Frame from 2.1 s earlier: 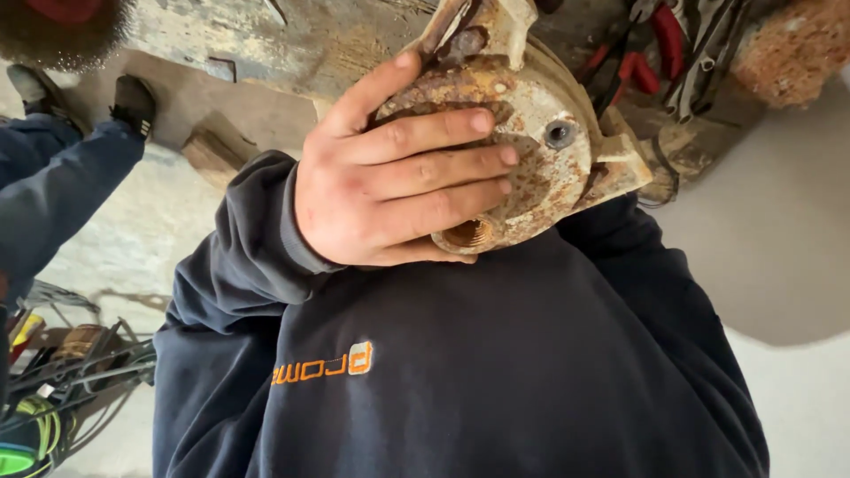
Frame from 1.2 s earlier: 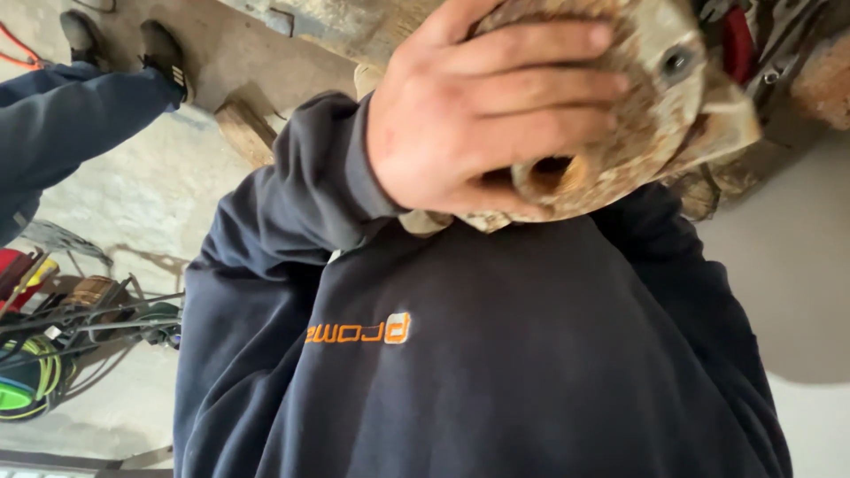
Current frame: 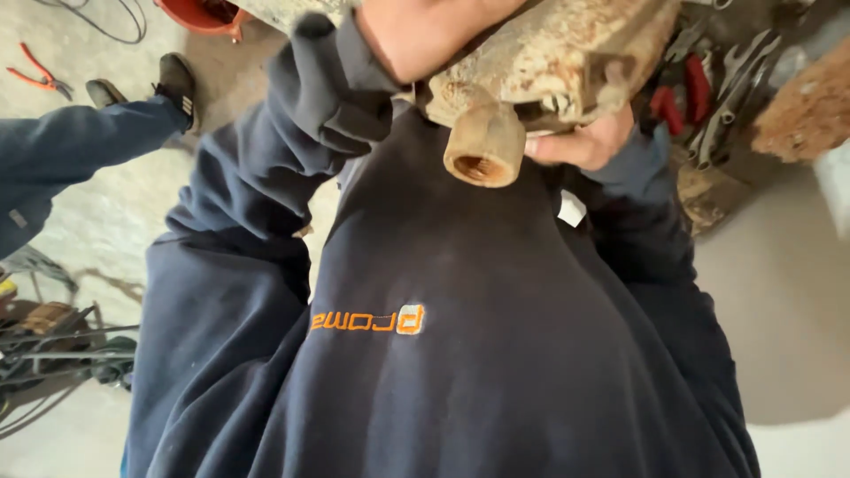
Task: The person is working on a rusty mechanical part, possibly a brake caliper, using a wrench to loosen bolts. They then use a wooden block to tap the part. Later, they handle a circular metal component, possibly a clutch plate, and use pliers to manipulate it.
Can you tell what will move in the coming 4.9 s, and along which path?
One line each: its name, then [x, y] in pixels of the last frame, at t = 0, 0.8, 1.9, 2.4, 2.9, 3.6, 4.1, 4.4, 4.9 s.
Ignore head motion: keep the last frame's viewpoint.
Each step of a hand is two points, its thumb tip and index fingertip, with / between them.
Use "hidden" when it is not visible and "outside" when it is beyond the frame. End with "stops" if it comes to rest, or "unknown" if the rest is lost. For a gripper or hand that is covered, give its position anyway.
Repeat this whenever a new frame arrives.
rusty pump housing with rotor shaft: [545, 73] [506, 62] [516, 53] [510, 41] [521, 55] [590, 78] [586, 73] [574, 99] [476, 88]
left hand: [504, 32]/[533, 4] [467, 7]/outside [468, 6]/outside [464, 12]/outside outside [587, 128]/[694, 22] [593, 123]/[633, 65] [565, 175]/[589, 128] [470, 142]/[473, 91]
right hand: [541, 141]/[520, 59] [506, 158]/[491, 89] [519, 142]/[501, 91] [516, 123]/[578, 103] [565, 187]/[602, 149] [551, 191]/[566, 195] [572, 151]/[580, 152] [585, 171]/[588, 163] [549, 155]/[561, 135]

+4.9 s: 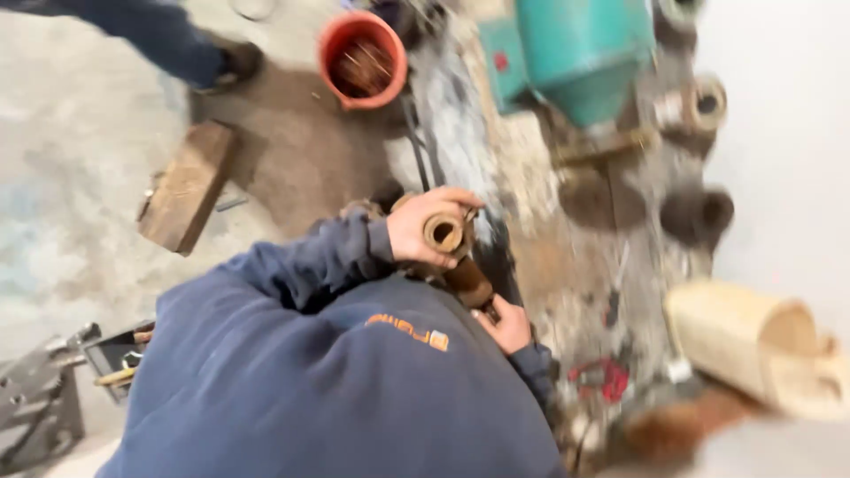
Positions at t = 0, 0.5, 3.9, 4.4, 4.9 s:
rusty pump housing with rotor shaft: [446, 246] [386, 213] hidden outside outside
left hand: [450, 269]/[461, 238] [393, 235]/[377, 208] unknown
right hand: [477, 313]/[486, 302] [502, 240]/[510, 219] unknown

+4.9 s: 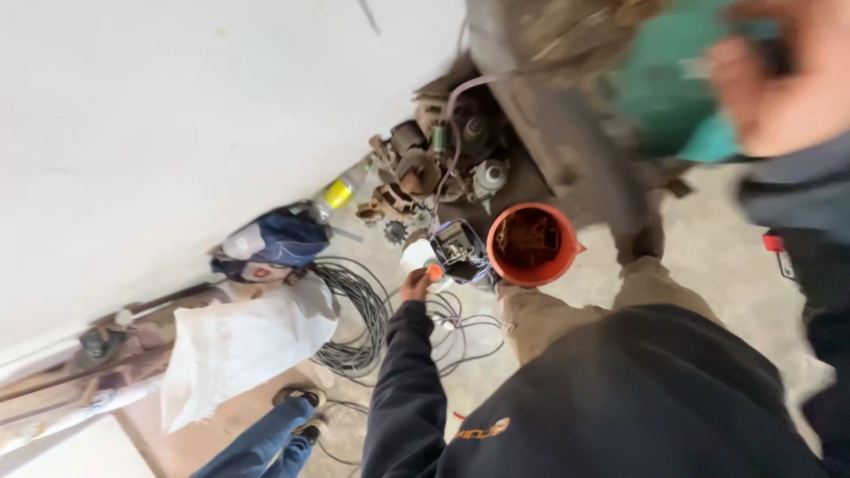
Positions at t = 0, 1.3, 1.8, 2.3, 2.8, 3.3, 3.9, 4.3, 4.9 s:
round slotted metal stator core: hidden outside outside outside [624, 109] [633, 150] [604, 165] [607, 164] [614, 157]
left hand: [431, 266]/[428, 258] [464, 227]/[467, 214] [425, 263]/[420, 255] [435, 300]/[433, 295] [433, 244]/[435, 235] [551, 213]/[557, 190] [575, 173]/[596, 158] [580, 169]/[593, 166] [589, 167]/[603, 160]

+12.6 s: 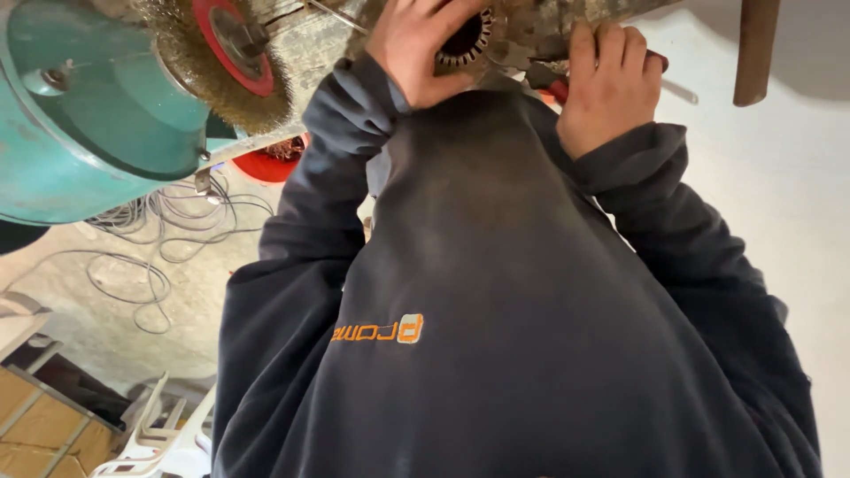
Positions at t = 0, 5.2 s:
red and black handled pliers: [564, 77] [541, 60]
right hand: [586, 79]/[587, 29] [558, 72]/[552, 41]

